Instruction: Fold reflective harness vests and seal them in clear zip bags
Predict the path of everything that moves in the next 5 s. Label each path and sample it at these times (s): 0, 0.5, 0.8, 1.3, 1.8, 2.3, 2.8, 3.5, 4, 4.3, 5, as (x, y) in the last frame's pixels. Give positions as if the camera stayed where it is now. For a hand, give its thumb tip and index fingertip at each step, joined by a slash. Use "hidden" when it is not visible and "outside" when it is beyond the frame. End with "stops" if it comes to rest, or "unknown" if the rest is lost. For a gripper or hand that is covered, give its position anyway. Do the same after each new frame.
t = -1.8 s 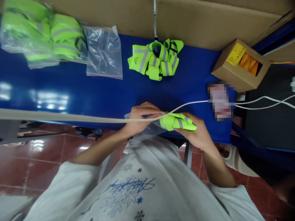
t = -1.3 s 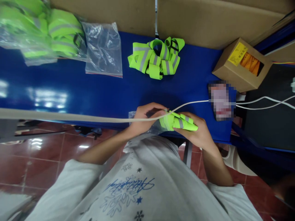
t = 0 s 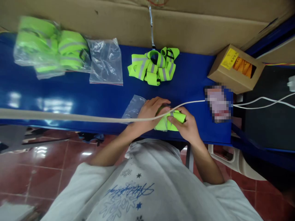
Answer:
neon green reflective harness vest: (170, 121) (173, 110) (165, 115) (157, 110) (152, 109) (143, 106) (142, 105) (151, 106) (158, 116) (160, 108) (155, 125)
clear zip bag: (141, 112) (144, 108) (143, 106) (146, 105) (146, 107) (146, 107) (146, 106) (155, 102) (158, 112) (159, 105) (155, 122)
left hand: (169, 110)/(170, 105) (175, 120)/(175, 100) (167, 134)/(173, 104) (170, 125)/(176, 103) (173, 124)/(175, 103) (172, 119)/(176, 103) (173, 127)/(172, 99) (171, 95)/(169, 84) (153, 92)/(149, 99) (158, 91)/(153, 88) (154, 103)/(155, 100)
right hand: (168, 117)/(170, 112) (176, 106)/(172, 100) (170, 118)/(168, 107) (169, 111)/(163, 103) (168, 112)/(165, 106) (170, 110)/(164, 112) (180, 108)/(173, 106) (169, 107)/(171, 91) (177, 101)/(177, 106) (179, 96)/(180, 99) (171, 108)/(174, 112)

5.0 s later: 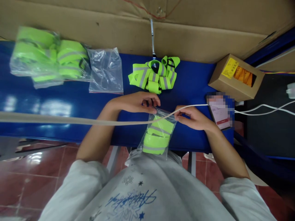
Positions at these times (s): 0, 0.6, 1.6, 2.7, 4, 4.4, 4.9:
neon green reflective harness vest: (158, 136) (162, 129) (162, 128) (163, 130) (162, 132) (161, 127) (159, 119)
clear zip bag: (158, 133) (162, 126) (162, 127) (163, 128) (163, 129) (161, 126) (159, 117)
left hand: (156, 113)/(157, 108) (160, 105)/(158, 100) (161, 107)/(160, 106) (167, 108)/(164, 109) (172, 112)/(169, 110) (165, 106)/(163, 107) (156, 98)/(156, 99)
right hand: (173, 119)/(177, 122) (176, 112)/(174, 109) (174, 111)/(173, 114) (174, 112)/(175, 113) (169, 112)/(171, 113) (172, 110)/(171, 110) (178, 106)/(177, 106)

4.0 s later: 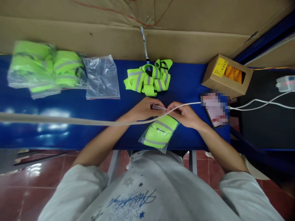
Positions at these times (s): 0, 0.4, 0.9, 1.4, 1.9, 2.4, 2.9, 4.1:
neon green reflective harness vest: (160, 132) (158, 127) (156, 120) (158, 114) (170, 92) (172, 93) (95, 100) (93, 70)
clear zip bag: (160, 129) (158, 126) (156, 118) (158, 111) (171, 86) (174, 87) (101, 104) (94, 72)
clear zip bag: (102, 77) (102, 77) (102, 77) (102, 77) (102, 77) (102, 77) (102, 77) (127, 117)
left hand: (168, 112)/(165, 111) (161, 107)/(159, 107) (151, 99)/(151, 101) (151, 92)/(151, 95) (152, 73)/(154, 73) (169, 113)/(159, 88) (99, 106)/(89, 93) (102, 83)/(93, 72)
right hand: (165, 112)/(167, 113) (168, 110)/(168, 110) (173, 106)/(173, 106) (175, 101)/(176, 100) (176, 101)/(180, 89) (177, 103)/(181, 94) (154, 118)/(148, 116) (146, 133)/(144, 131)

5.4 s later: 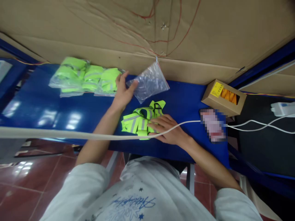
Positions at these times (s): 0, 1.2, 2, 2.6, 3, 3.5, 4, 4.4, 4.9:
neon green reflective harness vest: (143, 120) (163, 121) (169, 113) (164, 112) (163, 110) (154, 113) (159, 114) (149, 116) (152, 115)
right hand: (151, 134)/(149, 126) (172, 105)/(173, 109) (193, 92)/(188, 102) (168, 113)/(168, 106) (163, 124)/(156, 121) (166, 117)/(161, 108) (164, 115)/(162, 110) (172, 111)/(168, 104) (191, 98)/(184, 98)

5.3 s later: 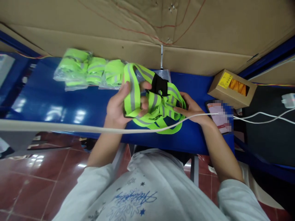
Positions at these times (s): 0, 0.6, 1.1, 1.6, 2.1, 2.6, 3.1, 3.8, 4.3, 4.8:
neon green reflective harness vest: (154, 100) (145, 86) (153, 90) (152, 89) (153, 95) (140, 90) (145, 103) (167, 104) (141, 93) (148, 99)
left hand: (126, 78)/(139, 82) (95, 75)/(98, 63) (149, 99)/(143, 78) (142, 72)/(142, 73) (99, 59)/(109, 64) (96, 76)/(88, 70) (128, 98)/(123, 96) (160, 108)/(163, 108) (63, 76)/(78, 88) (109, 95)/(108, 90)
right hand: (175, 108)/(174, 94) (189, 93)/(186, 96) (177, 101)/(178, 91) (160, 113)/(163, 107) (169, 111)/(167, 118) (181, 101)/(173, 102) (161, 119)/(162, 109) (186, 96)/(186, 97) (199, 88)/(198, 90) (192, 92)/(191, 90)

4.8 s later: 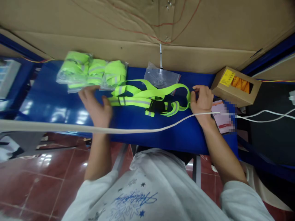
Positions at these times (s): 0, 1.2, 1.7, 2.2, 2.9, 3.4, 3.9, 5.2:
neon green reflective harness vest: (147, 99) (133, 98) (131, 112) (97, 81) (110, 70) (113, 69) (114, 82) (159, 102)
left hand: (109, 97)/(107, 91) (113, 88)/(111, 79) unknown
right hand: (193, 91)/(192, 89) (158, 134)/(150, 126) (163, 121)/(155, 114) (192, 94)/(182, 95) (168, 100)/(168, 93) (173, 101)/(177, 87) (199, 85)/(195, 87) (167, 113)/(170, 94)

